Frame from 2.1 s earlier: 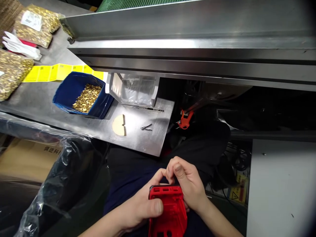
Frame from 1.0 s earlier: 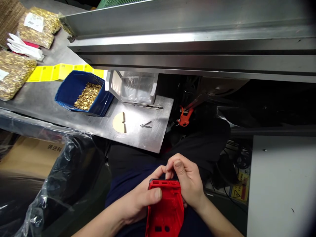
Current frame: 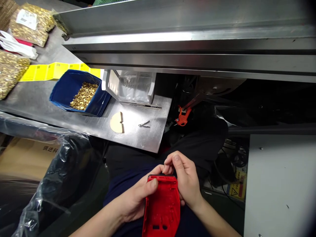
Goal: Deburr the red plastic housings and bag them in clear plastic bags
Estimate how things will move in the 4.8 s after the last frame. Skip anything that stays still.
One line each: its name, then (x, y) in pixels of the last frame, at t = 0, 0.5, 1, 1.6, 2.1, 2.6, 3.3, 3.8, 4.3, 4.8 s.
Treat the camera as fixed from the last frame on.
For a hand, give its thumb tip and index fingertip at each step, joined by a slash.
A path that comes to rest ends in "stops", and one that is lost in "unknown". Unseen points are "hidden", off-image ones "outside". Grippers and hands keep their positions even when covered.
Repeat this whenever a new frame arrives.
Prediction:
red plastic housing: (162, 206) (161, 206) (161, 207) (160, 206) (158, 207) (158, 209) (157, 203) (157, 199) (137, 210) (138, 206)
metal nail clipper: (144, 124) (144, 124) (144, 124) (144, 124) (144, 124) (144, 124) (144, 124) (144, 124) (144, 127) (146, 176)
left hand: (156, 181)/(170, 175) (153, 180)/(172, 166) (150, 197)/(172, 167) (150, 194)/(172, 165) (148, 195)/(170, 165) (145, 205)/(171, 167) (145, 159)/(171, 163) (143, 158)/(166, 163) (122, 195)/(154, 175) (130, 198)/(159, 178)
right hand: (174, 155)/(166, 167) (171, 157)/(161, 168) (172, 158)/(162, 168) (175, 163)/(166, 167) (179, 161)/(176, 160) (169, 176)/(172, 184) (177, 160)/(180, 169) (177, 156)/(175, 156) (145, 128)/(144, 126) (162, 185)/(146, 177)

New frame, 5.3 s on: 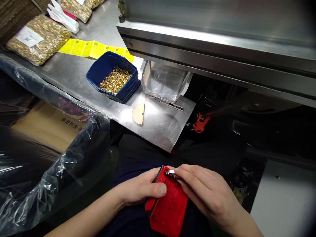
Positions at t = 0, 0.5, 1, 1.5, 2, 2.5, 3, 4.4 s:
red plastic housing: (168, 201) (168, 200) (169, 202) (170, 199) (170, 202) (173, 200) (157, 192) (145, 159)
metal nail clipper: (171, 173) (171, 174) (174, 173) (187, 170) (172, 178) (179, 173) (161, 126) (162, 126)
left hand: (168, 189)/(184, 183) (169, 190)/(183, 185) (169, 191)/(183, 183) (168, 196)/(180, 170) (175, 207)/(181, 167) (173, 202)/(181, 167) (143, 195)/(162, 159) (129, 151)/(147, 154)
right hand: (185, 184)/(173, 170) (187, 186)/(176, 170) (192, 186)/(182, 174) (190, 178)/(189, 169) (180, 190)/(175, 180) (186, 180)/(182, 175) (162, 129)/(162, 126) (149, 160)/(147, 165)

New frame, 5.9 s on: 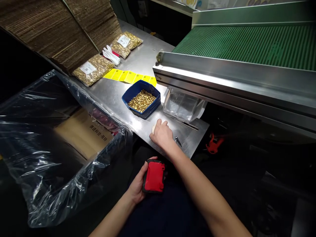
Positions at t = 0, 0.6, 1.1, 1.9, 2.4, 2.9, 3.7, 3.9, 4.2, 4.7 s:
red plastic housing: (155, 176) (160, 183) stops
beige half-round pad: (154, 130) (169, 193) (172, 185) (172, 186) (170, 182) (167, 182) (168, 177) (167, 185) (167, 182) (167, 188)
left hand: (148, 161)/(156, 159) (158, 163)/(166, 164) (160, 164)/(168, 167) (159, 162)/(168, 169) stops
right hand: (152, 133)/(158, 124) (173, 196)/(172, 197) (172, 192)/(174, 194) (173, 190)/(174, 193) (171, 189)/(172, 191) (168, 187)/(172, 191) (168, 185)/(172, 187) stops

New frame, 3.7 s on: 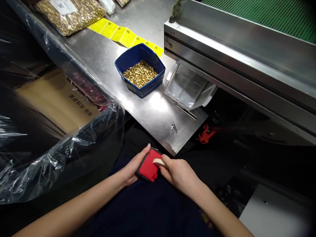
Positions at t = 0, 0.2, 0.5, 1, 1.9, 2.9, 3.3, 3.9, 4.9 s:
red plastic housing: (150, 165) (150, 165) (150, 164) (150, 166) (151, 166) (145, 162) (139, 158) (134, 161) (142, 158)
beige half-round pad: (159, 162) (156, 169) (157, 166) (156, 172) (157, 172) (154, 118) (157, 113) stops
orange air blow gun: (206, 135) (206, 135) (206, 135) (206, 135) (206, 135) (206, 135) (203, 135) (164, 176) (193, 166)
left hand: (151, 145)/(159, 153) (151, 145)/(159, 153) (152, 145)/(160, 153) (151, 145)/(159, 153) (153, 145)/(160, 152) (144, 144)/(152, 145) (136, 142)/(142, 140) (139, 149)/(139, 142) (144, 143)/(144, 137)
right hand: (159, 170)/(163, 172) (160, 173)/(162, 174) (161, 171)/(163, 172) (160, 171)/(162, 172) (160, 172)/(162, 173) (157, 116)/(165, 110) (210, 137)/(203, 130) (168, 182)/(174, 179) (204, 168)/(199, 164)

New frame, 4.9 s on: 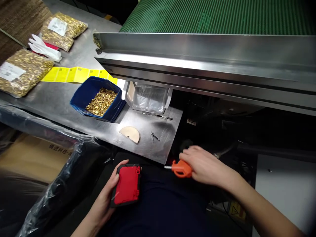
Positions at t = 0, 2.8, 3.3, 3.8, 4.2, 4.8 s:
red plastic housing: (127, 185) (151, 150) stops
orange air blow gun: (182, 169) (187, 145) (186, 157) (190, 139) (192, 127) (195, 125)
left hand: (121, 170)/(127, 161) (216, 166)/(218, 151) (236, 144)/(234, 152) (229, 148)/(231, 141) (194, 157)/(193, 153) (194, 158)/(194, 158)
right hand: (191, 168)/(186, 165) (241, 130)/(246, 126) (197, 156)/(195, 150) unknown

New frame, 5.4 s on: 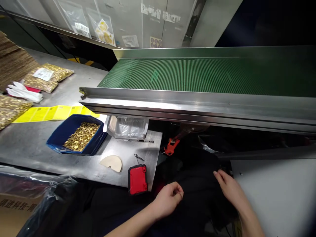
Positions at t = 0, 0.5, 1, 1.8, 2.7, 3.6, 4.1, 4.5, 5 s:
small clear plastic bag: hidden hidden hidden hidden (130, 126) (140, 130) (134, 154) (128, 173) (109, 205)
left hand: (182, 196)/(183, 196) (165, 194)/(166, 196) (135, 126)/(134, 124) (134, 121)/(133, 121) (129, 122)/(129, 121) (127, 131)/(132, 126) (126, 154)/(125, 150) (117, 181)/(111, 187) (98, 204)/(98, 217)
right hand: (213, 172)/(216, 181) (203, 148)/(205, 147) (198, 144)/(196, 146) (204, 146)/(204, 145) (137, 124)/(135, 125) (154, 122)/(151, 126) (145, 153)/(152, 162) (131, 160)/(133, 163) (147, 215)/(147, 218)

